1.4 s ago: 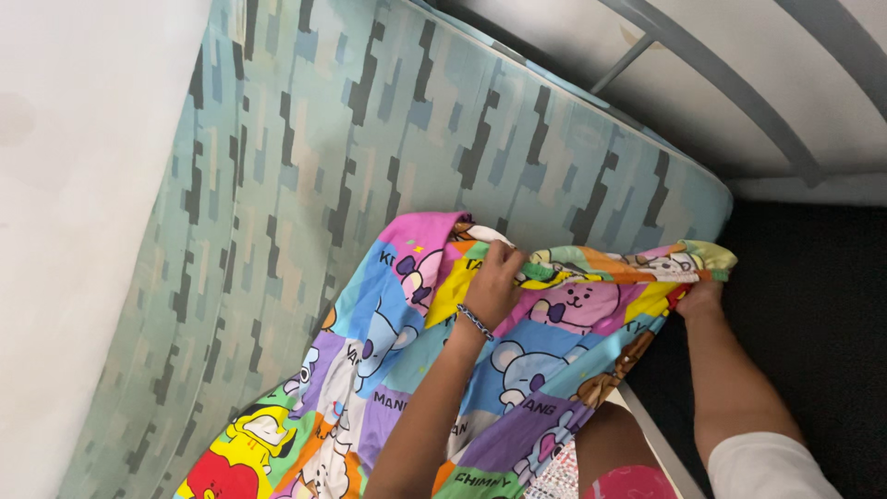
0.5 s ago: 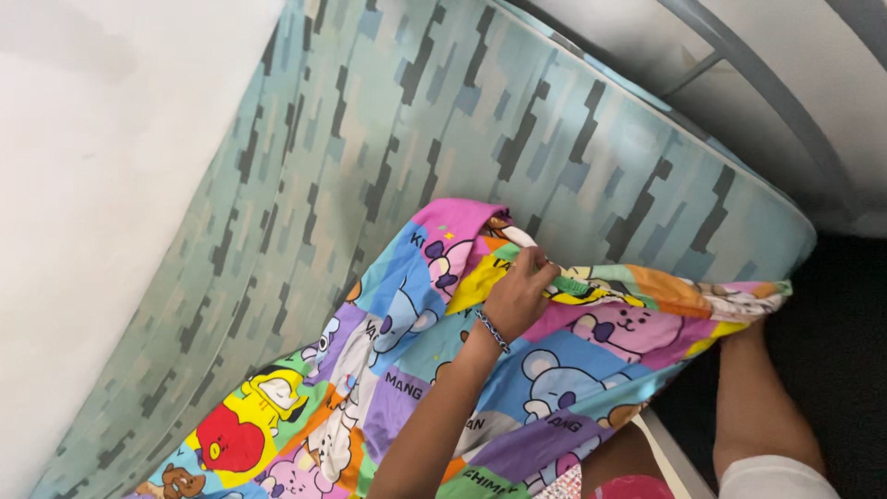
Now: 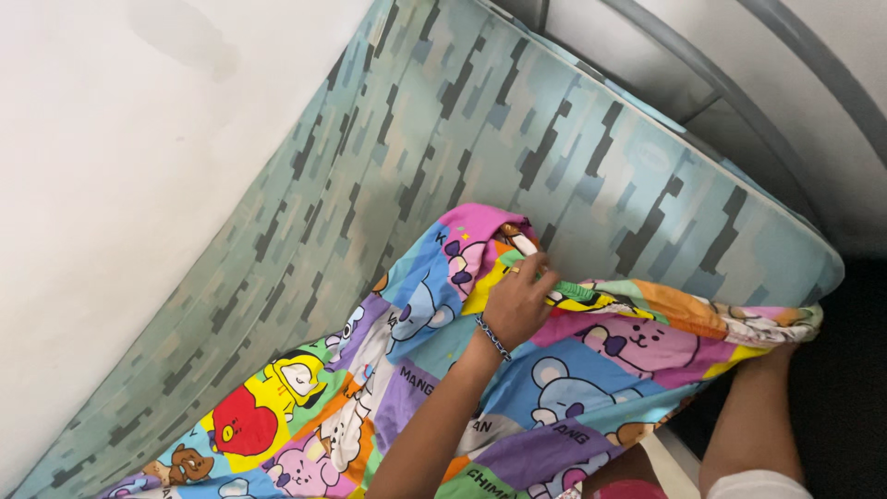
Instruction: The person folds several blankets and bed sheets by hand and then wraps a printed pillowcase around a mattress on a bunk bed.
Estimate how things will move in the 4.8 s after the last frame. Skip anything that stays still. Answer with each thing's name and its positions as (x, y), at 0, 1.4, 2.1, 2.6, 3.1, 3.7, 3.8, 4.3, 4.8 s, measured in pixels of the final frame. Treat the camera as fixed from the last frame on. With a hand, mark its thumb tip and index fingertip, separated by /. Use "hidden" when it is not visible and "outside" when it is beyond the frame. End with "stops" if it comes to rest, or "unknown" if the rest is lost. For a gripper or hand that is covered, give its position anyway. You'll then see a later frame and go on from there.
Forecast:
colorful cartoon-print fitted sheet: (443, 367) (534, 358) (618, 336) (612, 329) (597, 309) (592, 299) (592, 301) (571, 308) (505, 324)
teal patterned mattress: (402, 215) (455, 218) (467, 209) (480, 194) (505, 181) (497, 168) (498, 172) (432, 197) (357, 213)
left hand: (548, 298)/(554, 280) (722, 395)/(770, 374) (788, 154)/(753, 158) (747, 215)/(701, 203) (663, 181)/(645, 176) (663, 174)/(643, 175) (663, 175)/(642, 176) (642, 177)/(620, 173) (453, 170)/(446, 154)
right hand: (792, 264)/(756, 249) (761, 295)/(730, 280) (748, 299)/(717, 282) (753, 295)/(719, 281) (761, 240)/(717, 230) (738, 236)/(691, 225) (744, 236)/(695, 225) (745, 242)/(695, 225) (794, 267)/(739, 246)

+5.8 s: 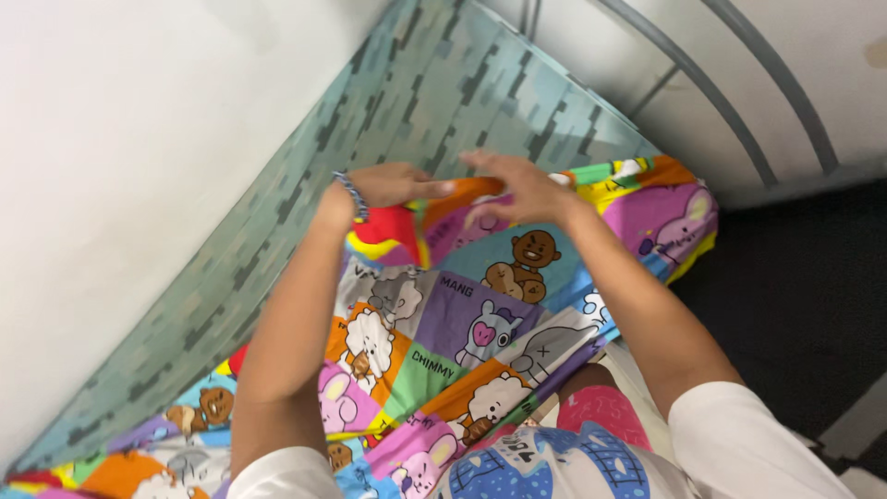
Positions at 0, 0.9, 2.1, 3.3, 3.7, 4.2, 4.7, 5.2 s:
colorful cartoon-print fitted sheet: (437, 340) (371, 391) (352, 456) (408, 358) (430, 349) (427, 346) (434, 319) (425, 314)
left hand: (448, 194)/(433, 194) (251, 274)/(244, 270) (319, 309)/(307, 311) (440, 347)/(424, 355) (408, 323)/(401, 325) (351, 276)/(341, 281) (352, 266)/(346, 260) (416, 234)/(418, 222)
right hand: (480, 217)/(468, 158) (533, 213)/(509, 197) (544, 214)/(552, 202) (608, 266)/(623, 262) (593, 218)/(597, 211) (590, 198)/(590, 199) (560, 203)/(557, 168) (562, 183)/(554, 175)

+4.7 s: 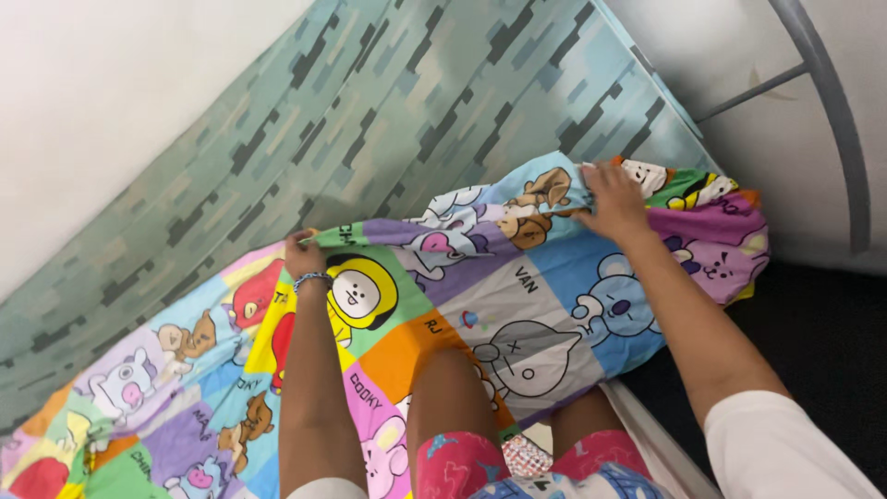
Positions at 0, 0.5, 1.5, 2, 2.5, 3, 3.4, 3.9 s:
colorful cartoon-print fitted sheet: (402, 326) (393, 314) (390, 205) (372, 187) (363, 203) (375, 169) (403, 137) (420, 123)
left hand: (313, 239)/(308, 231) (398, 215)/(402, 200) (256, 44)/(262, 36) (206, 33)/(210, 21) (275, 117)/(272, 63) outside outside outside
right hand: (581, 213)/(588, 170) (587, 186)/(579, 173) (597, 2)/outside outside outside outside outside outside

